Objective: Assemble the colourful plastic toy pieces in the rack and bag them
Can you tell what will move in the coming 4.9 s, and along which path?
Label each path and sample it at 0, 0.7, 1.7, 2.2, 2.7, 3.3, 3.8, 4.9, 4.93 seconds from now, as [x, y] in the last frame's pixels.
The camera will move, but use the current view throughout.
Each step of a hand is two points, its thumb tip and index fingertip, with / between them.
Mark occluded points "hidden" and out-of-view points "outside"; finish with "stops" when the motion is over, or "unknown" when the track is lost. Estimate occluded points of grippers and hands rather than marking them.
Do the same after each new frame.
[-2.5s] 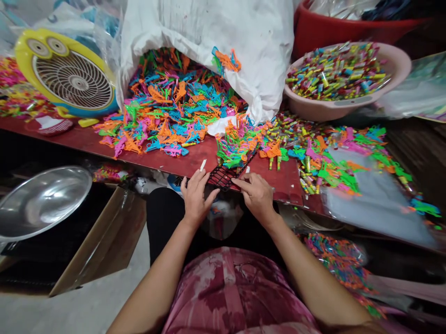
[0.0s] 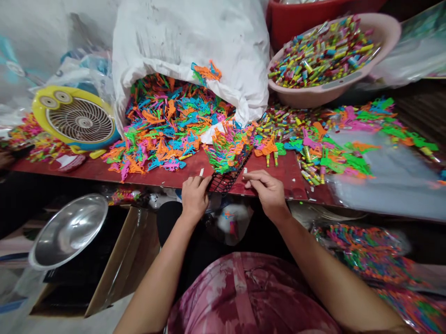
black grid rack with colourful toy guns: [227, 163] [229, 163] [250, 164] [251, 164] [234, 166] [234, 160] [236, 158] [242, 166] [242, 165]
orange toy gun: [268, 148] [268, 148] [268, 148] [268, 148] [268, 148] [277, 152] [286, 155] [256, 157] [256, 156]
left hand: [204, 188]/[212, 177] [209, 186]/[215, 175] [246, 202]/[247, 185] [245, 187]/[244, 179] [239, 186]/[233, 184] [239, 183]/[233, 180] [231, 180]/[228, 172] [249, 151]/[254, 135] [250, 151]/[254, 135]
right hand: [252, 179]/[244, 177] [251, 178]/[247, 171] [267, 174]/[260, 161] [269, 186]/[265, 177] [260, 177]/[251, 172] [288, 157]/[283, 156] [279, 158]/[277, 156] [256, 162]/[256, 166] [256, 162]/[255, 166]

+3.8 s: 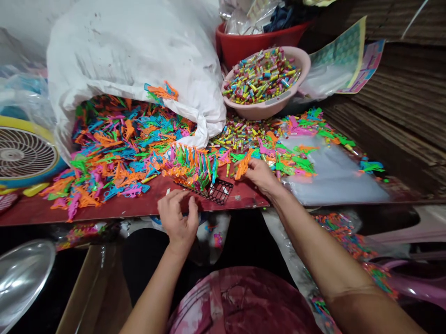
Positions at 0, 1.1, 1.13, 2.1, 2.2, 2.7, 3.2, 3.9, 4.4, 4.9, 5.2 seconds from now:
black grid rack with colourful toy guns: [195, 176] [204, 182] [204, 181] [204, 183] [205, 184] [202, 189] [205, 184] [211, 176] [208, 181] [212, 181] [213, 177]
orange toy gun: [243, 165] [219, 170] [219, 169] [222, 163] [223, 163] [215, 174] [211, 179] [225, 162] hidden hidden hidden
bunch of green and orange toy guns: hidden hidden hidden hidden hidden hidden [285, 166] [288, 163] [235, 177] [220, 175] [220, 171]
left hand: [192, 199]/[188, 192] [206, 168]/[209, 151] [206, 168]/[209, 152] [199, 166]/[212, 154] [197, 167]/[212, 154] [196, 169]/[210, 159] [210, 171]/[207, 159] [214, 152]/[211, 140] [220, 162]/[210, 151] [214, 160]/[207, 151] [207, 162]/[206, 148]
right hand: [237, 170]/[236, 168] [219, 175]/[219, 179] [219, 175]/[218, 179] [216, 176]/[218, 178] [216, 177]/[217, 178] [212, 180]/[210, 183] [228, 178]/[224, 175] [284, 171]/[289, 174] [229, 191]/[233, 193] [223, 193]/[223, 200] [224, 191]/[225, 198]

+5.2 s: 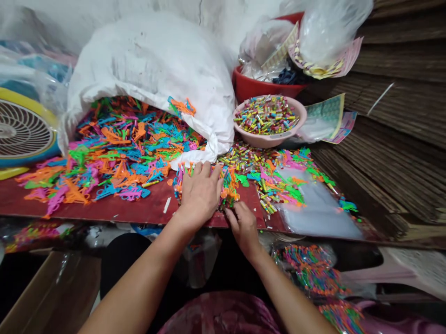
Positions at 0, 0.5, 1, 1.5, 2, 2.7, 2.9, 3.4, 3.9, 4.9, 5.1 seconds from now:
black grid rack with colourful toy guns: [220, 193] [218, 193] [218, 194] [218, 192] [217, 192] [227, 189] [234, 190] [231, 191] [224, 195] [220, 197] [218, 195]
bunch of green and orange toy guns: [231, 189] [233, 188] [229, 189] [230, 187] [228, 189] [250, 183] [259, 183] [252, 185] [248, 189] [240, 189] [238, 187]
left hand: [222, 179]/[221, 165] [219, 180]/[221, 166] [218, 181]/[220, 167] [218, 180]/[221, 167] [232, 181]/[221, 169] [230, 190]/[220, 167] [236, 184]/[228, 161] [230, 185]/[236, 168] [218, 192]/[230, 174] [215, 195]/[226, 178] [217, 196]/[224, 174]
right hand: [229, 208]/[228, 216] [229, 206]/[233, 213] [227, 206]/[234, 214] [228, 206]/[232, 213] [225, 207]/[226, 209] [280, 208]/[272, 204] [283, 202]/[277, 199] [275, 204]/[269, 200] [277, 202]/[270, 200] [276, 188]/[272, 186] [273, 187]/[275, 185]

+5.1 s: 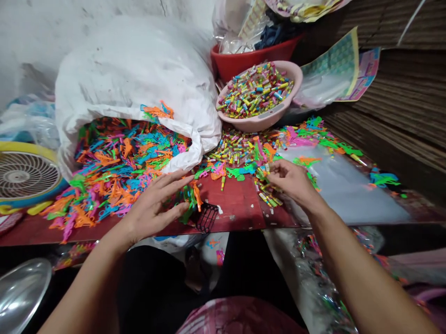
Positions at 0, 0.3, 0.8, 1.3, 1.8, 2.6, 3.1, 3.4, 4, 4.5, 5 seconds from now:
black grid rack with colourful toy guns: [191, 204] [191, 205] [183, 213] [180, 213] [177, 212] [182, 213] [206, 187] [207, 185] [201, 184] [195, 184] [195, 184]
bunch of green and orange toy guns: [197, 196] [195, 196] [189, 206] [184, 206] hidden hidden hidden hidden hidden hidden hidden
bunch of pink, green and orange toy guns: [265, 173] [246, 193] [232, 205] [217, 200] [213, 199] [196, 207] [217, 176] stops
bunch of green and pink toy guns: hidden hidden hidden hidden hidden hidden hidden hidden [288, 167] [273, 179] [259, 175]
left hand: [189, 205]/[196, 178] [190, 202]/[191, 176] [181, 213]/[194, 190] [175, 213]/[191, 193] [171, 213]/[188, 193] [183, 198]/[191, 186] [203, 167]/[203, 167] [205, 166]/[201, 159] [192, 174]/[190, 163] [192, 200]/[198, 182] [251, 231]/[261, 214]
right hand: [267, 177]/[269, 175] [227, 197]/[229, 195] [216, 210]/[212, 206] [209, 211]/[203, 212] [204, 211]/[203, 214] [249, 197]/[245, 192] [286, 183]/[280, 179] [297, 179]/[291, 178] [281, 164]/[282, 162] [281, 185]/[284, 179] [273, 176]/[275, 170]

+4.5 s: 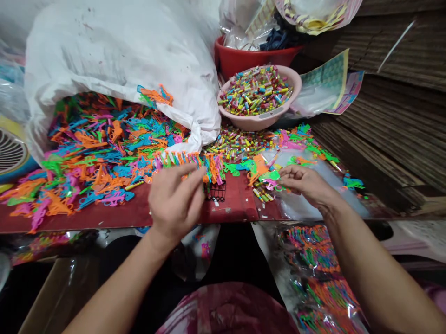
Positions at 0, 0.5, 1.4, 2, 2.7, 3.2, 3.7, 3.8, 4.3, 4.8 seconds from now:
black grid rack with colourful toy guns: [197, 174] [197, 174] [197, 174] [203, 182] [189, 179] [193, 176] [196, 177] [199, 176] [198, 181] [175, 193]
bunch of green and pink toy guns: [270, 175] [258, 171] [235, 241] [237, 182] [215, 173] [215, 174] [216, 173] [216, 173] [211, 175] [188, 189]
left hand: [199, 189]/[208, 172] [248, 222]/[258, 207] [242, 228]/[233, 241] [211, 174]/[210, 165] [203, 173]/[207, 171] [208, 186]/[208, 174] [215, 186]/[206, 176] [214, 184]/[206, 175] [200, 191]/[201, 183] [169, 206]/[179, 193]
right hand: [278, 182]/[279, 177] [272, 173]/[273, 168] [246, 224]/[238, 227] [228, 196]/[234, 208] [213, 197]/[211, 201] [216, 195]/[213, 196] [213, 196]/[212, 196] [212, 195]/[212, 195] [265, 185]/[260, 182] [268, 174]/[273, 171]

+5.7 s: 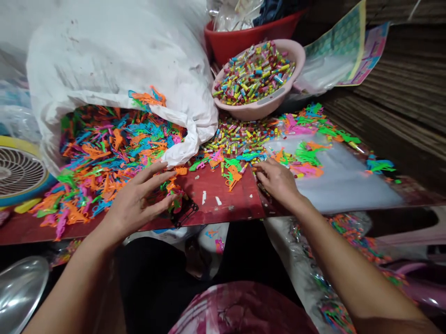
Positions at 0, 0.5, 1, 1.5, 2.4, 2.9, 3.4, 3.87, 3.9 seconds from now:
black grid rack with colourful toy guns: [174, 197] [169, 195] [164, 194] [151, 205] [148, 192] [147, 193] [146, 191] stops
pair of orange and green toy guns: [232, 175] [228, 167] [210, 189] [207, 188] [188, 199] [179, 201] stops
left hand: [177, 195]/[178, 176] [175, 197]/[173, 171] [178, 203]/[170, 169] [156, 210]/[159, 180] [143, 241]/[145, 240] [149, 236]/[157, 243] [151, 237]/[158, 239] [155, 237]/[160, 239] [156, 237]/[160, 240]
right hand: [258, 171]/[252, 168] [240, 174]/[239, 174] [205, 197]/[204, 198] [208, 194]/[209, 198] [180, 209]/[177, 207] [173, 211]/[174, 210] [171, 212]/[178, 217] [172, 210]/[180, 213] [172, 210]/[180, 212]

